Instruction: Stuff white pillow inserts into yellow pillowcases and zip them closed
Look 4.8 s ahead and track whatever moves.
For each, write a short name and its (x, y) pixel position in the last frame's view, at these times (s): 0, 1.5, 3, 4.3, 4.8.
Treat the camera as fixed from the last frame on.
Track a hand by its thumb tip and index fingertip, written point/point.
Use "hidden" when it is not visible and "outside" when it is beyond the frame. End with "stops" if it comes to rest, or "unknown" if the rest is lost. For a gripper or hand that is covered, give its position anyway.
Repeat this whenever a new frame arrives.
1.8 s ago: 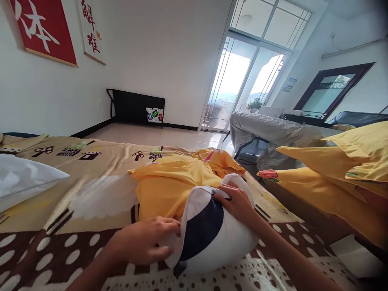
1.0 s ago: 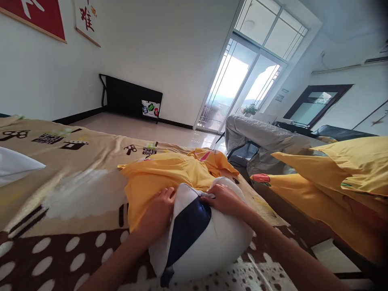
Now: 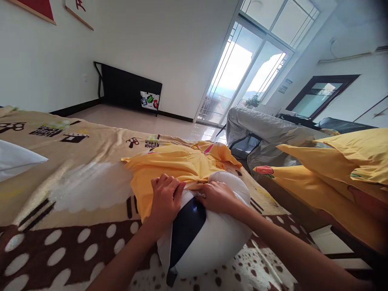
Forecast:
white pillow insert: (205, 225) (210, 234) (214, 219) (214, 223) (220, 225)
yellow pillowcase: (167, 168) (173, 177) (179, 172) (182, 184) (183, 183)
left hand: (183, 182)/(180, 193) (203, 218)/(193, 216) (171, 201)/(174, 194) (199, 217)/(201, 222) (204, 223)/(205, 209)
right hand: (198, 196)/(202, 196) (222, 260)/(216, 215) (216, 214)/(215, 183) (196, 226)/(209, 212) (219, 236)/(221, 206)

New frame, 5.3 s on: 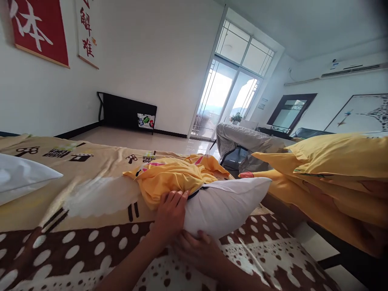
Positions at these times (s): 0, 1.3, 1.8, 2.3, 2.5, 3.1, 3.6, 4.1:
white pillow insert: (215, 206) (212, 192) (215, 188) (215, 189) (215, 189) (212, 196) (210, 210) (218, 202)
yellow pillowcase: (170, 176) (166, 168) (168, 168) (174, 165) (176, 164) (173, 171) (165, 164) (171, 164)
left hand: (182, 203)/(190, 193) (169, 189)/(169, 187) (170, 200)/(173, 195) (170, 196)/(175, 188) (169, 195)/(174, 188) (161, 197)/(164, 201) (159, 194)/(163, 210) (181, 201)/(181, 213)
right hand: (183, 248)/(173, 243) (174, 208)/(174, 196) (177, 192)/(179, 190) (185, 188)/(188, 184) (186, 188)/(189, 182) (177, 219)/(175, 204) (179, 233)/(175, 212) (181, 208)/(179, 199)

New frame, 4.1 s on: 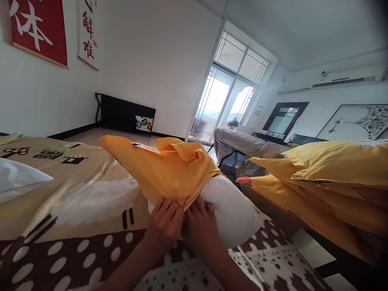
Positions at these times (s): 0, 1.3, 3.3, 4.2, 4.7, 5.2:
white pillow insert: (218, 210) (207, 247) (161, 237) (173, 239) (178, 244) (179, 240)
yellow pillowcase: (170, 170) (118, 217) hidden (177, 170) (180, 176) (183, 184)
left hand: (180, 209)/(179, 222) (155, 234)/(169, 219) unknown
right hand: (179, 216)/(178, 206) (167, 280)/(176, 231) outside/(148, 244) (160, 273)/(159, 263) (171, 235)/(177, 210) unknown

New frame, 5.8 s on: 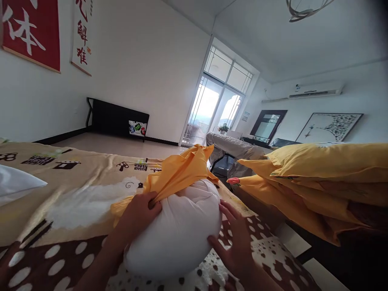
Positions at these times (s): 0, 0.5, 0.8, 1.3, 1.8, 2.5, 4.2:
white pillow insert: (177, 228) (160, 223) (163, 218) (166, 219) (185, 216) (198, 222) (196, 200)
yellow pillowcase: (176, 174) (161, 168) (156, 171) (155, 178) (163, 184) (184, 187) (166, 171)
left hand: (157, 203)/(151, 209) (156, 188)/(147, 198) (155, 192)/(151, 199) (163, 196)/(160, 201) (167, 212)/(180, 211) (169, 219)/(174, 216) (165, 195)/(165, 197)
right hand: (212, 235)/(218, 208) (164, 210)/(167, 201) (162, 193)/(166, 191) (175, 200)/(175, 188) (164, 262)/(155, 250) (189, 259)/(182, 247) (163, 208)/(160, 204)

